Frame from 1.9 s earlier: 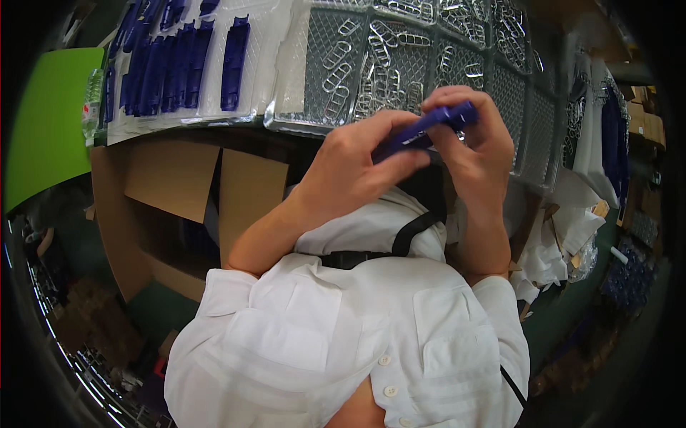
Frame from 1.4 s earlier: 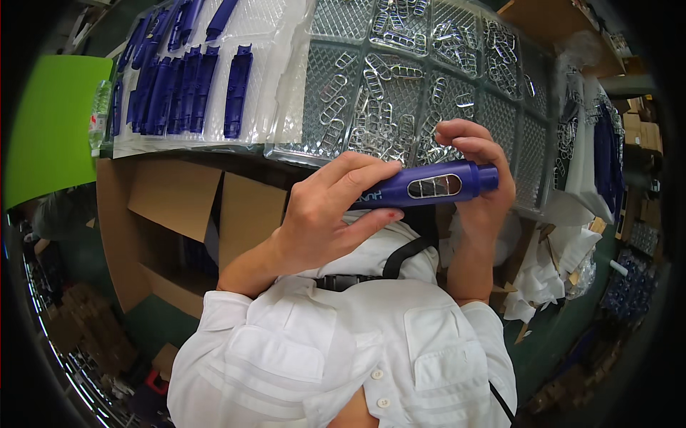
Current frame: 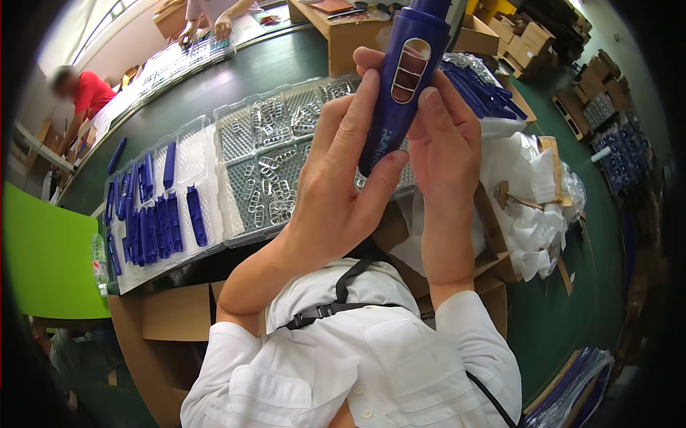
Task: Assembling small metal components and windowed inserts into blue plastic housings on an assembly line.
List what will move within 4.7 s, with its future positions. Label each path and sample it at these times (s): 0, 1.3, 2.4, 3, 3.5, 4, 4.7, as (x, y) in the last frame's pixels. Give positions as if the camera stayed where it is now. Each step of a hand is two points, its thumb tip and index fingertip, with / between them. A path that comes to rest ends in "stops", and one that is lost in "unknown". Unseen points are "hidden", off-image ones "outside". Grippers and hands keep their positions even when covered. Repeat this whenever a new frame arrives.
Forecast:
blue plastic housing with chrome insert: (403, 83) (430, 113) (464, 128) (487, 96) hidden hidden hidden
left hand: (392, 154)/(369, 73) (418, 190)/(401, 110) (381, 215)/(394, 180) (163, 333)/(158, 325) (242, 392)/(238, 399) (238, 363)/(236, 362) (218, 348)/(217, 348)
right hand: (436, 87)/(391, 50) (458, 120)/(423, 82) (465, 140)/(466, 129) (487, 83)/(490, 83) (340, 160)/(326, 154) (333, 166)/(319, 157) (333, 156)/(330, 146)

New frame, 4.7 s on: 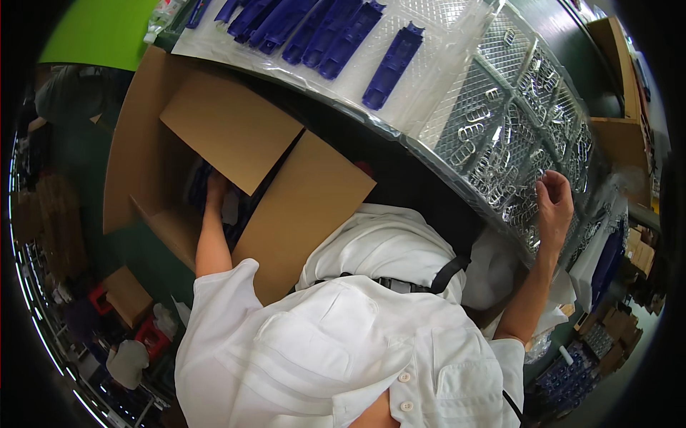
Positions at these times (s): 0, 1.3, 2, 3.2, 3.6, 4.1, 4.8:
blue plastic housing: hidden (522, 204) (519, 221) (510, 215) (524, 209) (534, 250) (547, 151)
chrome oval window insert: (542, 178) (527, 250) (536, 221) (507, 218) (521, 230) (542, 253) (555, 148)
left hand: (229, 165)/(228, 162) (525, 238)/(526, 206) (496, 227)/(515, 198) (506, 216)/(501, 222) (514, 215)/(515, 201) (509, 268)/(530, 230) (529, 163)/(538, 129)
right hand: (542, 183)/(547, 172) (522, 260)/(539, 243) (550, 223)/(558, 219) (517, 209)/(520, 200) (527, 203)/(535, 193) (545, 250)/(560, 225) (542, 222)/(548, 207)

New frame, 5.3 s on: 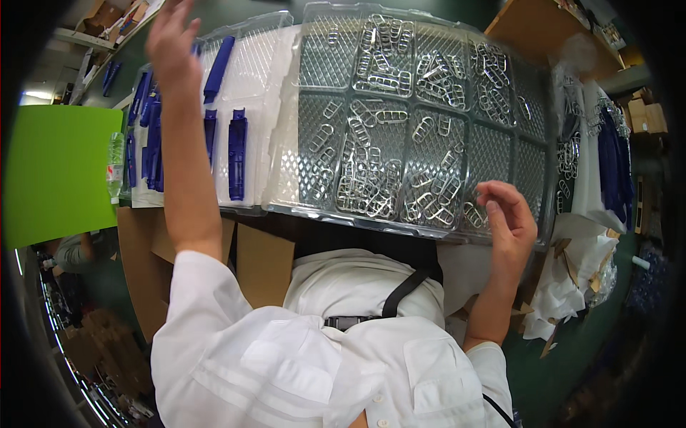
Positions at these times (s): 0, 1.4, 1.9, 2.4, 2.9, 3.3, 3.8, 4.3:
blue plastic housing: hidden hidden hidden (184, 316) (361, 269) (382, 266) (381, 264) (383, 258)
chrome oval window insert: hidden hidden (474, 169) (489, 162) (368, 270) (380, 269) (378, 270) (393, 275)
left hand: (163, 21)/(165, 8) (247, 267)/(245, 265) (255, 274)/(253, 268) (179, 319)/(182, 304) (336, 294)/(365, 257) (359, 289)/(386, 252) (355, 288)/(381, 253) (351, 276)/(379, 255)
right hand: (486, 200)/(485, 184) (500, 150)/(498, 138) (489, 172)/(488, 156) (502, 165)/(499, 146) (383, 260)/(385, 252) (401, 256)/(404, 252) (396, 257)/(398, 254) (404, 272)/(409, 265)

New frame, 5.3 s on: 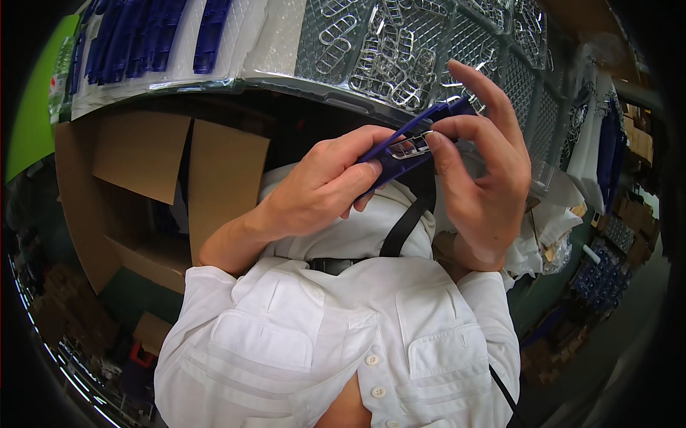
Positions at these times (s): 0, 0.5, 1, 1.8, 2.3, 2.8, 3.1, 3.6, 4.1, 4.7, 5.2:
blue plastic housing: (408, 149) (399, 148) (414, 146) (456, 168) (450, 129) (461, 131) (487, 161) (487, 162) (477, 166) (478, 144) (474, 154)
chrome oval window insert: (411, 146) (403, 142) (414, 144) (458, 168) (455, 125) (452, 125) (471, 166) (478, 171) (469, 176) (468, 152) (463, 164)
left hand: (371, 166)/(400, 149) (370, 166)/(397, 147) (398, 156)/(405, 156) (420, 203)/(449, 135) (423, 168)/(439, 96) (430, 170)/(450, 104) (456, 181)/(462, 141) (465, 175)/(464, 159) (461, 177)/(460, 152) (462, 161)/(457, 143) (449, 175)/(447, 141)
right hand: (444, 137)/(448, 128) (428, 129)/(446, 115) (417, 137)/(426, 113) (481, 157)/(496, 107) (498, 125)/(472, 72) (485, 137)/(477, 88) (496, 176)/(505, 135) (488, 174)/(502, 124) (475, 176)/(500, 133) (490, 158)/(493, 103) (484, 168)/(487, 110)

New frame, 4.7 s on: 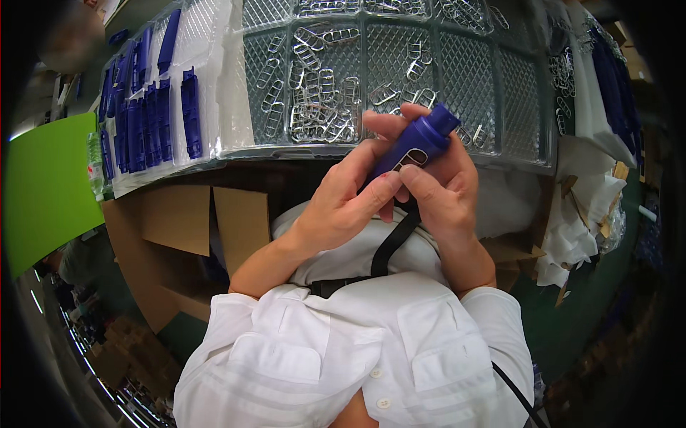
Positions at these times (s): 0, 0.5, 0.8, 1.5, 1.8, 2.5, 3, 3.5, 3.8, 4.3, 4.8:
blue plastic housing: (409, 151) (408, 163) (401, 165) (391, 159) (391, 189) (386, 238) (404, 236) (403, 215) (376, 179) (280, 165) (252, 151)
chrome oval window insert: (409, 162) (407, 175) (405, 176) (392, 168) (395, 182) (395, 226) (414, 242) (392, 223) (380, 212) (373, 196) (542, 84)
left hand: (396, 174)/(402, 155) (389, 192)/(395, 156) (389, 192)/(394, 151) (373, 179)/(387, 162) (377, 196)/(393, 182) (375, 243)/(391, 230) (378, 243)/(400, 197) (383, 226)/(391, 193) (359, 176)/(367, 159) (264, 194)/(296, 144) (222, 159)/(257, 122)
right hand: (412, 164)/(409, 104) (405, 177)/(400, 115) (400, 176)/(402, 118) (389, 175)/(391, 109) (394, 215)/(398, 143) (404, 240)/(402, 166) (395, 247)/(421, 188) (408, 246)/(410, 174) (430, 196)/(424, 150) (396, 200)/(393, 193) (564, 99)/(565, 85)

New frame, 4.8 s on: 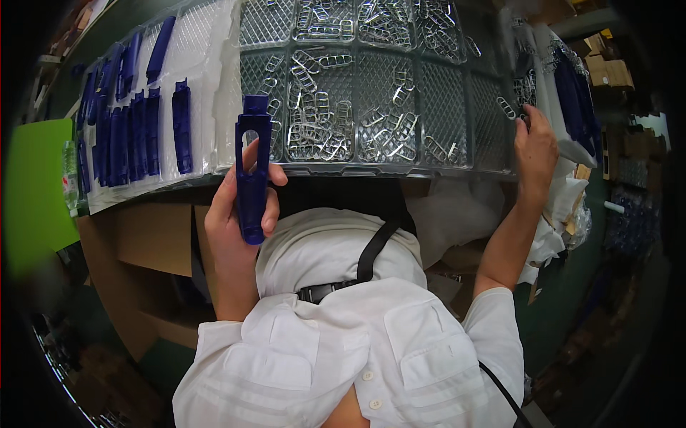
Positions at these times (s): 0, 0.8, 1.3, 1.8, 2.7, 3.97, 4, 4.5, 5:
blue plastic housing: (253, 169) (255, 177) (326, 183) (339, 192) (339, 184) (354, 185) (354, 185) (357, 186) (359, 172)
chrome oval window insert: hidden (401, 125) (393, 182) (343, 185) (337, 185) (363, 179) (363, 180) (365, 175) (368, 169)
left hand: (224, 175)/(257, 141) (224, 178)/(264, 150) (294, 181)/(337, 158) (311, 194)/(343, 170) (333, 209)/(339, 175) (355, 225)/(333, 172) (355, 226)/(333, 174) (363, 233)/(335, 176) (359, 216)/(332, 166)
right hand: (525, 118)/(527, 106) (418, 129)/(414, 118) (402, 176)/(398, 146) (364, 175)/(363, 162) (348, 160)/(363, 137) (394, 169)/(364, 112) (394, 168)/(364, 112) (397, 160)/(364, 112) (378, 179)/(353, 127)

